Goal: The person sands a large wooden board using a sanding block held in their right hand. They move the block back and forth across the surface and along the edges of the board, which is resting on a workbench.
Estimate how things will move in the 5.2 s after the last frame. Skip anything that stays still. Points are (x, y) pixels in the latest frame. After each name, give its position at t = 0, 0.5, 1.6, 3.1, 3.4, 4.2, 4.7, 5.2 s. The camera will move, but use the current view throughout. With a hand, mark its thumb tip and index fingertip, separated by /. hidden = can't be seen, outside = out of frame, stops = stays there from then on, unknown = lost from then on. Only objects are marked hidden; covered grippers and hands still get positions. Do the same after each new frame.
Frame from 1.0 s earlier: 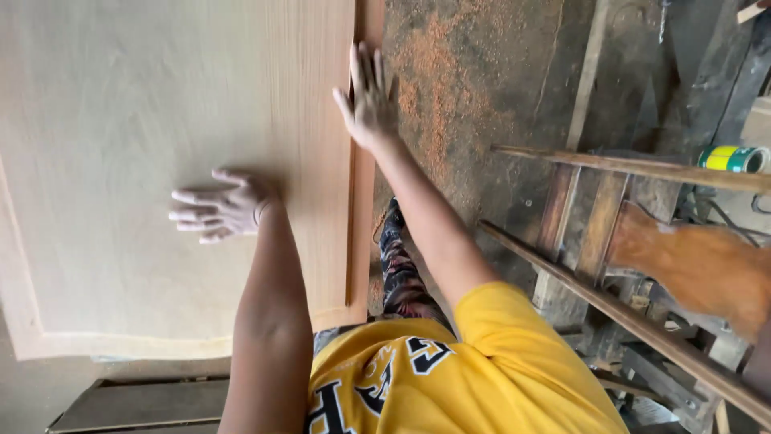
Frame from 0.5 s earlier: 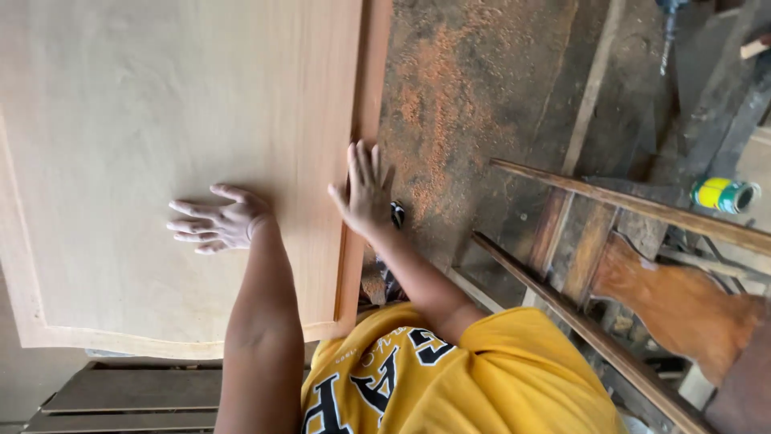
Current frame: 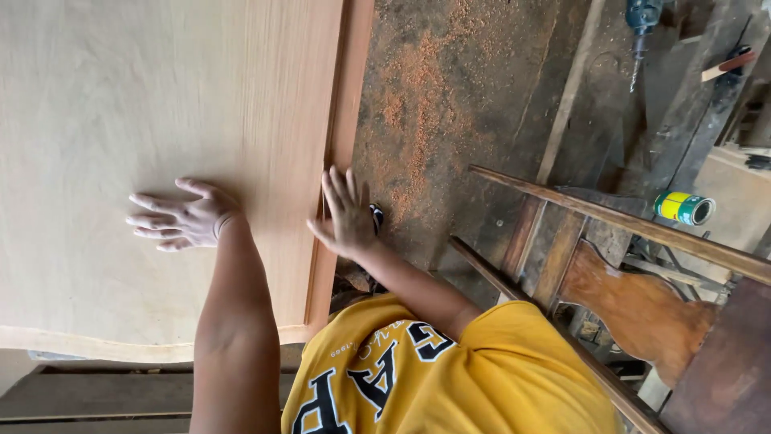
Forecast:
small sanding block: (335, 199) (325, 115) (355, 78) (341, 152) (357, 32) outside outside outside
left hand: (173, 182)/(131, 200) (180, 185)/(136, 203) (179, 187)/(137, 205) (178, 182)/(136, 200) (179, 181)/(139, 199) outside outside outside
right hand: (309, 207)/(328, 161) (292, 120)/(316, 73) (332, 85)/(352, 51) (330, 154)/(334, 123) (344, 36)/(353, 1) outside outside outside

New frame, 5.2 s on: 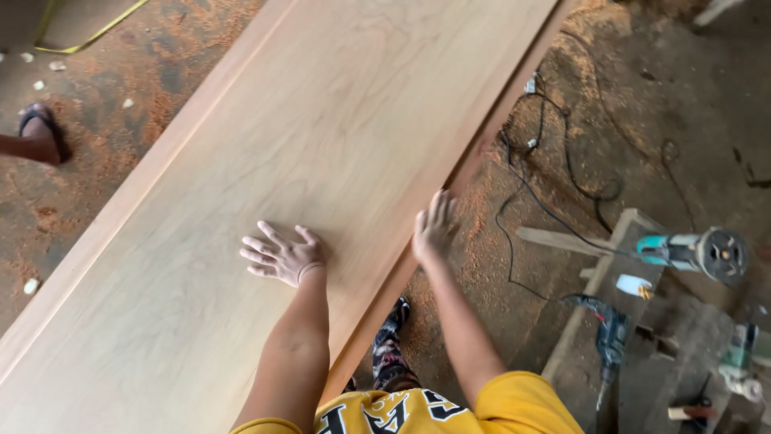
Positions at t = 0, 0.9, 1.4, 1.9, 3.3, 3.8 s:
small sanding block: (434, 217) (447, 194) (413, 254) hidden outside outside
left hand: (297, 228)/(260, 225) (300, 228)/(263, 223) (301, 228)/(265, 222) (302, 226)/(267, 222) outside outside
right hand: (425, 211)/(440, 190) (426, 196)/(452, 177) (391, 250)/(418, 230) unknown

